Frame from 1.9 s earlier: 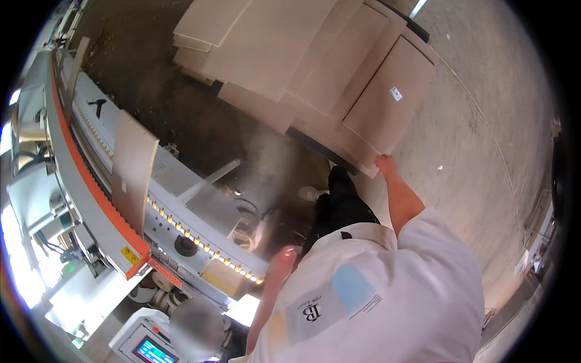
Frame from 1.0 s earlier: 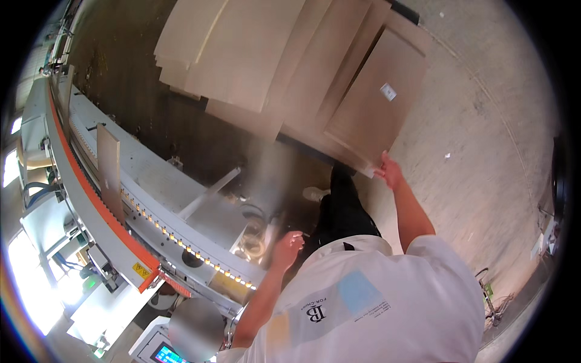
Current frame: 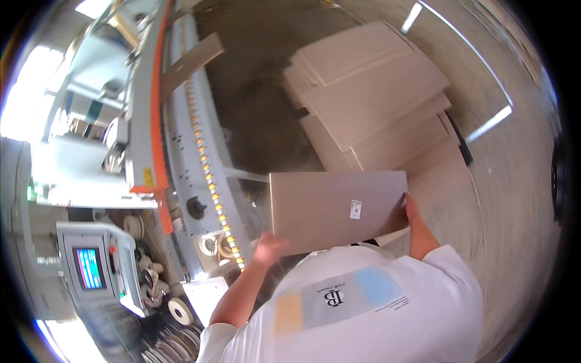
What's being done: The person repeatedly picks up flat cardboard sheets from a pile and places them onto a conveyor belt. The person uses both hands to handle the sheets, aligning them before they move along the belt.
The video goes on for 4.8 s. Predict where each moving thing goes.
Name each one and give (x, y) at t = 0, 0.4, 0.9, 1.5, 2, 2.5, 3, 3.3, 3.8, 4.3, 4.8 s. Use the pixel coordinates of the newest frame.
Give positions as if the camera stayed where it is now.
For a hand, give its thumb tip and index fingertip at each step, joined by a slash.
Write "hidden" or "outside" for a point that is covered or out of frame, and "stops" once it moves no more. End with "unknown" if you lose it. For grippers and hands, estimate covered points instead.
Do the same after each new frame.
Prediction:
small brown board with white label: (338, 209) (286, 200) (232, 218) (214, 222) (208, 185) (185, 94) stops
left hand: (284, 240)/(287, 234) (235, 245)/(237, 238) (218, 255)/(210, 254) (220, 248)/(213, 244) (209, 215)/(202, 211) (243, 207)/(242, 204) (242, 211)/(243, 207) (239, 211)/(240, 209) (266, 195)/(269, 193) (307, 110)/(309, 112) (324, 85)/(324, 87)
right hand: (403, 195)/(404, 197) (363, 171)/(362, 178) (287, 190)/(290, 187) (266, 207)/(270, 203) (255, 171)/(254, 167) (300, 182)/(303, 181) (356, 217)/(356, 218) (344, 193)/(347, 196) (358, 177)/(357, 180) (369, 195)/(366, 198) (350, 208)/(348, 211)

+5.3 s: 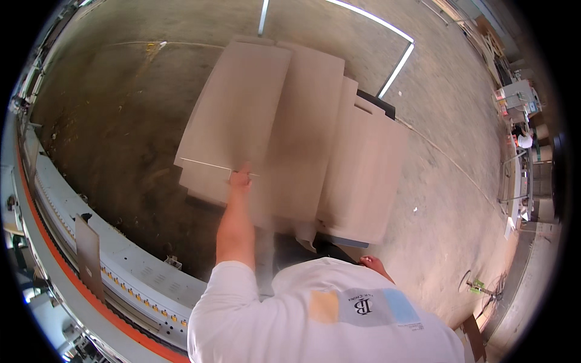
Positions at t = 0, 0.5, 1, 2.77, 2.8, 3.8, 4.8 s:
medium plain brown board: (238, 104) (272, 174) (287, 261) (288, 331) (288, 331) (309, 360) outside
metal air blow gun with hose: hidden hidden hidden outside outside outside (365, 361)
left hand: (249, 163)/(246, 165) (274, 248)/(269, 247) (277, 331)/(278, 325) outside outside outside (366, 354)/(362, 355)
right hand: (362, 258)/(360, 259) (359, 223)/(358, 224) (331, 180)/(333, 176) (341, 284)/(343, 271) (341, 285)/(344, 272) (341, 291)/(343, 288) (339, 288)/(340, 288)

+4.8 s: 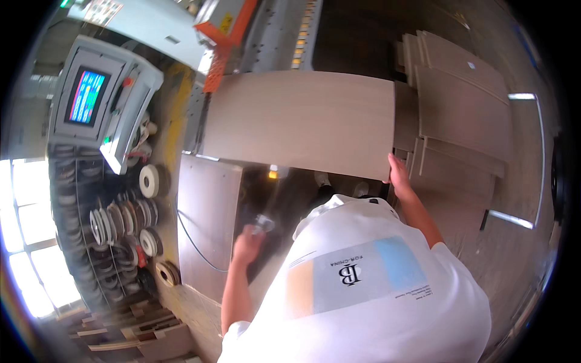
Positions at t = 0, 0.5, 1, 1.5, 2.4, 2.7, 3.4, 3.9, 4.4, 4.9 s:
medium plain brown board: (301, 122) (299, 125) (301, 123) (301, 121) (295, 107) (300, 81) outside stops
metal air blow gun with hose: (261, 224) (280, 242) (216, 217) (281, 218) (251, 189) (255, 185) (373, 146) (425, 179) (365, 177) (277, 195)
left hand: (259, 232)/(252, 229) (279, 248)/(271, 241) (228, 216)/(230, 222) (285, 224)/(278, 216) (269, 203)/(271, 201) (269, 203)/(269, 204) (347, 157)/(336, 149) (393, 181)/(386, 170) (332, 180)/(323, 174) (275, 198)/(270, 188)
right hand: (391, 153)/(384, 159) (391, 150)/(384, 159) (390, 151)/(383, 158) (392, 150)/(385, 158) (370, 133)/(367, 138) (374, 106)/(367, 111) (421, 215)/(416, 216) (392, 230)/(390, 232) (396, 216)/(395, 216) (412, 151)/(407, 157)

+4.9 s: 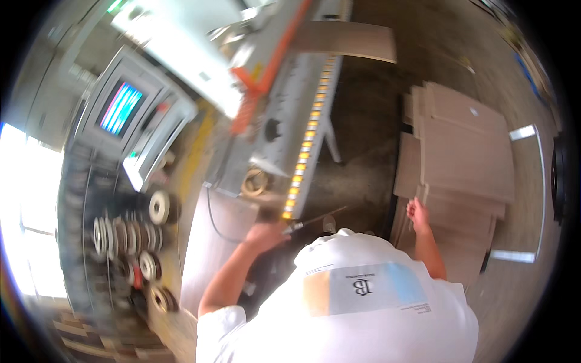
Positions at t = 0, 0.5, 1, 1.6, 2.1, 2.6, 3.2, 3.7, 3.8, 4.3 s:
large plain brown board: (468, 157) (468, 157) (468, 157) (468, 157) (468, 157) (460, 165) (432, 156) (374, 162) (370, 165) (348, 166)
metal air blow gun with hose: (292, 228) (163, 198) (163, 192) hidden hidden hidden hidden (166, 193) stops
left hand: (286, 236)/(282, 227) (164, 192)/(161, 191) (166, 183)/(166, 184) (329, 157)/(331, 157) (390, 182)/(390, 185) (417, 170)/(412, 171) (347, 175)/(343, 174) (289, 156)/(292, 164) (281, 159)/(284, 167) (260, 173)/(250, 165)
right hand: (414, 198)/(410, 204) (388, 225)/(389, 227) (393, 230)/(392, 235) (397, 233)/(395, 237) (397, 267)/(393, 268) (388, 285)/(383, 287) (431, 226)/(425, 228) (441, 202)/(434, 206) (441, 204)/(434, 207) (430, 219)/(421, 219)

